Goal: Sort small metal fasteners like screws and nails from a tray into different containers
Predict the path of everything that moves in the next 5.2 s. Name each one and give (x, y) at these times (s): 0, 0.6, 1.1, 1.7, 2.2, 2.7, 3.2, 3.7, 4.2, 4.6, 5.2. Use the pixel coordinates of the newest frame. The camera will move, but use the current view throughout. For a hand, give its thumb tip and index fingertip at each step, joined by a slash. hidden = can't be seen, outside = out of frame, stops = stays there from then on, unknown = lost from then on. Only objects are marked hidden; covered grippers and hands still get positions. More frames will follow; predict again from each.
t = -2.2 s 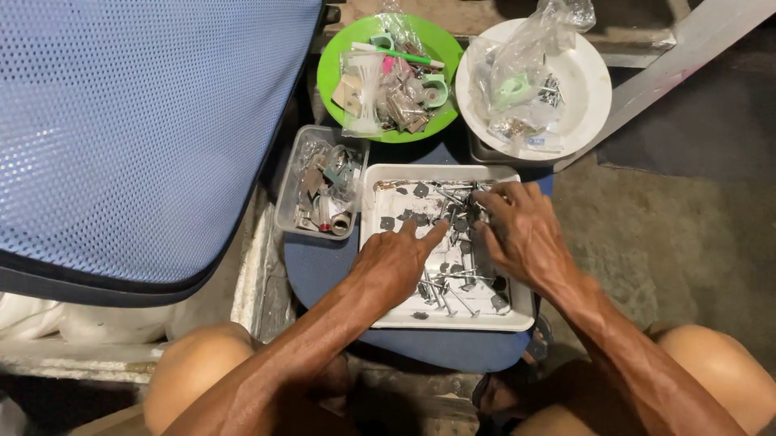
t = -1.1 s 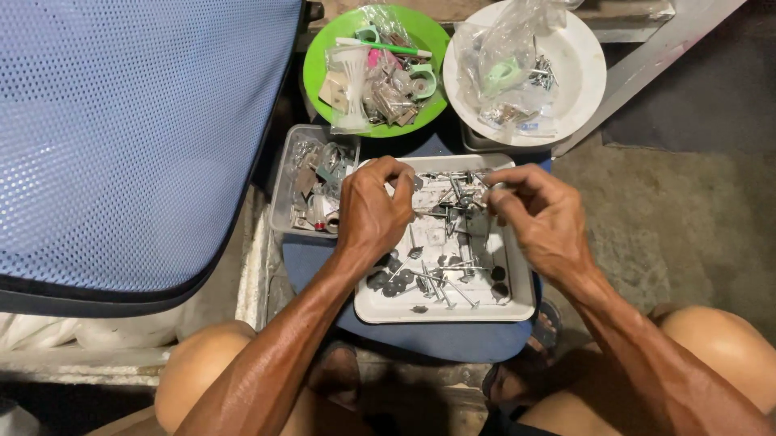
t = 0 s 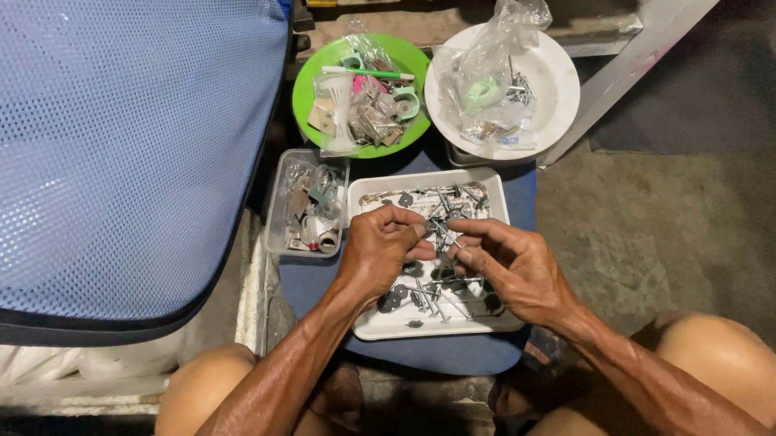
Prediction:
silver roofing nail: hidden hidden hidden hidden hidden hidden hidden (495, 226) (492, 239) (464, 256) (468, 247)
dark rubber washer: hidden hidden hidden hidden hidden hidden hidden hidden (452, 216) (447, 226) (466, 244)
left hand: (421, 231)/(424, 226) (428, 244)/(429, 236) (401, 216)/(410, 215) (425, 262)/(430, 249) (405, 267)/(405, 263) (400, 285)/(400, 286) (410, 266)/(412, 267) (482, 282)/(486, 285) (446, 222)/(447, 212) (439, 230)/(441, 221) (456, 254)/(469, 245)
right hand: (461, 253)/(449, 228) (449, 256)/(438, 238) (473, 226)/(474, 220) (433, 263)/(418, 244) (497, 260)/(490, 250) (475, 263)/(458, 236) (472, 296)/(469, 301) (504, 224)/(491, 221) (500, 246)/(489, 229) (476, 260)/(463, 252) (473, 248)/(467, 240)

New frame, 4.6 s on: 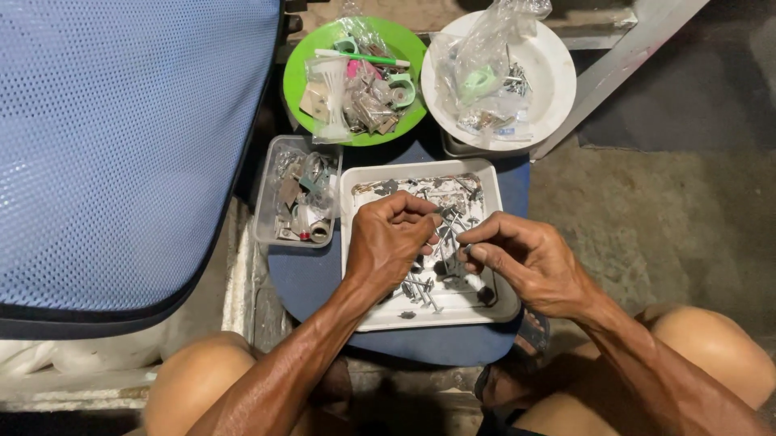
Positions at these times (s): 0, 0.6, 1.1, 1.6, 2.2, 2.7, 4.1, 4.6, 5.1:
dark rubber washer: (444, 216) (463, 235) hidden hidden hidden hidden hidden hidden hidden
silver roofing nail: hidden hidden (471, 224) (463, 230) (463, 226) (464, 223) (448, 244) hidden hidden
left hand: (436, 220)/(438, 211) (453, 245)/(466, 235) (423, 305)/(434, 311) (453, 276)/(453, 273) (369, 247)/(373, 248) (406, 233)/(409, 235) (439, 246)/(449, 239) (415, 233)/(408, 237) (419, 253)/(428, 234)
right hand: (474, 251)/(460, 242) (470, 239)/(464, 230) (479, 225)/(468, 218) (471, 235)/(462, 228) (477, 235)/(471, 223) (477, 236)/(472, 220) (456, 247)/(448, 235) (473, 226)/(472, 209) (459, 261)/(449, 254)

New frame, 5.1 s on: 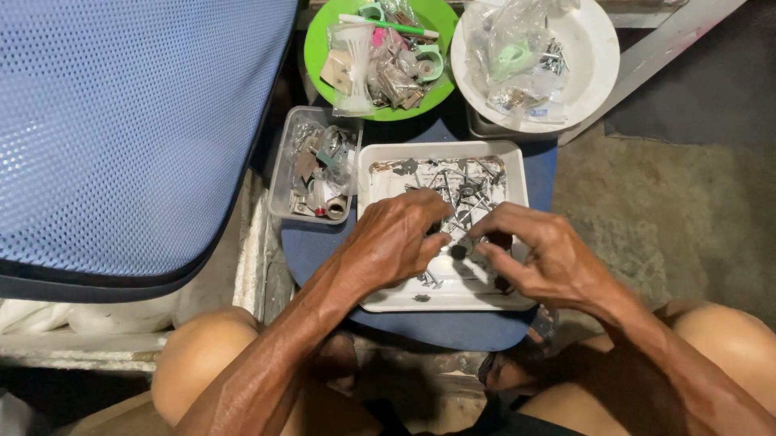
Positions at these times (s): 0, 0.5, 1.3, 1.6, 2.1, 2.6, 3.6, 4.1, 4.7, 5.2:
silver roofing nail: hidden hidden (479, 237) (456, 244) (456, 232) (461, 222) (471, 237) (460, 241) (453, 244) (477, 209)
dark rubber washer: hidden hidden (413, 222) (432, 208) (447, 218) hidden hidden (438, 223) (448, 239) hidden
left hand: (442, 236)/(452, 217) (392, 250)/(388, 256) (402, 227)/(407, 224) (424, 215)/(424, 206) (433, 226)/(439, 219) (423, 241)/(442, 235) (413, 237)/(422, 240) (428, 222)/(431, 221) (444, 237)/(448, 234) (426, 203)/(436, 203)
right hand: (483, 245)/(473, 238) (469, 254)/(468, 244) (491, 245)/(481, 233) (471, 256)/(462, 242) (467, 246)/(463, 215) (471, 224)/(468, 209) (477, 250)/(484, 254) (469, 253)/(476, 259) (466, 252)/(470, 253) (485, 210)/(483, 203)

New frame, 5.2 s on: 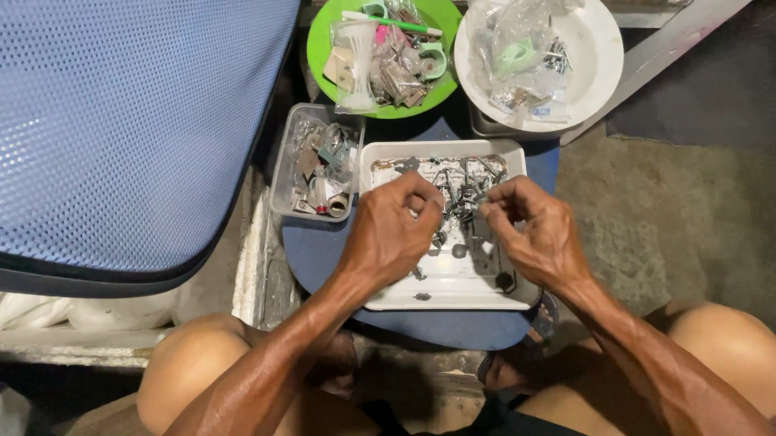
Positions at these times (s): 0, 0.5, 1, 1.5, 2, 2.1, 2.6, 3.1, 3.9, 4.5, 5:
silver roofing nail: hidden hidden hidden (478, 235) (456, 238) (456, 241) (463, 233) (485, 209) hidden hidden hidden
dark rubber washer: hidden hidden hidden hidden (437, 216) (438, 218) (453, 227) hidden hidden hidden hidden
left hand: (431, 201)/(441, 200) (419, 231)/(418, 228) (380, 252)/(388, 249) (382, 242)/(389, 244) (426, 219)/(428, 214) (425, 220)/(432, 215) (439, 230)/(450, 224) (429, 201)/(435, 208) (407, 225)/(417, 216) (417, 224)/(426, 222) (435, 212)/(443, 211)
right hand: (490, 208)/(487, 201) (483, 246)/(481, 232) (493, 233)/(481, 226) (485, 234)/(474, 229) (473, 257)/(456, 240) (471, 256)/(454, 242) (480, 244)/(466, 217) (488, 200)/(480, 174) (457, 255)/(460, 247) (461, 234)/(456, 218) (483, 219)/(480, 201)

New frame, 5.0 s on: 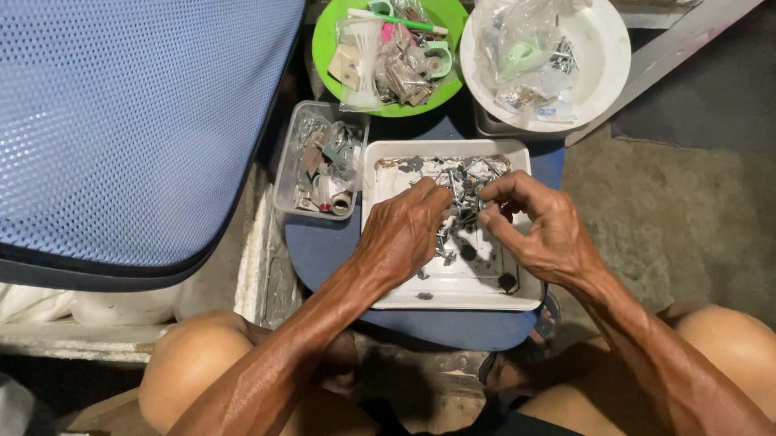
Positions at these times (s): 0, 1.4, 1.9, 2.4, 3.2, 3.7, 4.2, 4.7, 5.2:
silver roofing nail: (481, 210) (476, 222) (501, 203) (488, 213) (479, 227) (476, 223) (481, 221) (486, 201) hidden
dark rubber washer: hidden hidden hidden hidden (455, 199) (462, 211) (478, 218) (482, 194) hidden
left hand: (438, 211)/(445, 210) (480, 224)/(470, 219) (455, 208)/(445, 210) (459, 261)/(460, 262) (446, 203)/(449, 197) (449, 209)/(456, 204) (466, 218)/(478, 214) (439, 179)/(445, 186) (432, 225)/(437, 231)
right hand: (486, 219)/(482, 200) (475, 225)/(474, 221) (516, 205)/(504, 205) (499, 220)/(492, 205) (489, 242)/(473, 221) (486, 239)/(473, 216) (484, 233)/(478, 184) (488, 209)/(488, 185) (453, 269)/(448, 252)

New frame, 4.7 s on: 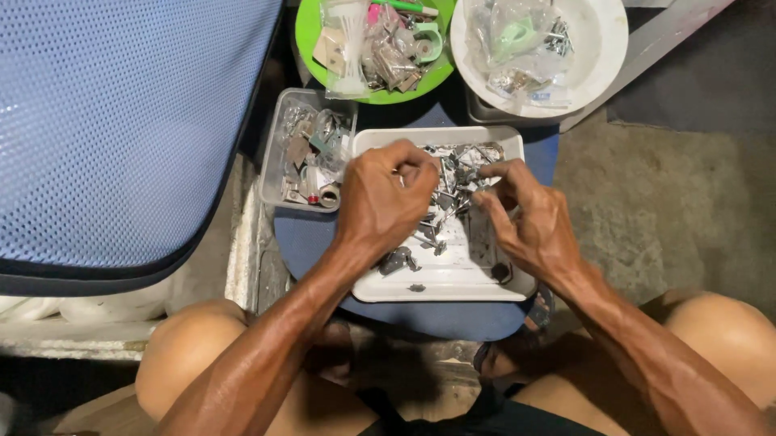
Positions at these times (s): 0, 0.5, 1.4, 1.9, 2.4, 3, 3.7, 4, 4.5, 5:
left hand: (428, 168)/(435, 175) (423, 216)/(428, 221) (453, 225)/(462, 229) (458, 202)/(448, 196) (428, 202)/(434, 194) (433, 219)/(430, 222) (450, 220)/(452, 225) (452, 213)/(452, 216) (453, 228)/(451, 233) (474, 220)/(472, 207)
right hand: (480, 198)/(480, 174) (445, 260)/(440, 243) (468, 216)/(465, 214) (476, 212)/(477, 205) (472, 272)/(470, 253) (463, 227)/(453, 209) (471, 226)/(465, 206) (485, 207)/(483, 191) (469, 228)/(469, 218) (478, 217)/(484, 215)

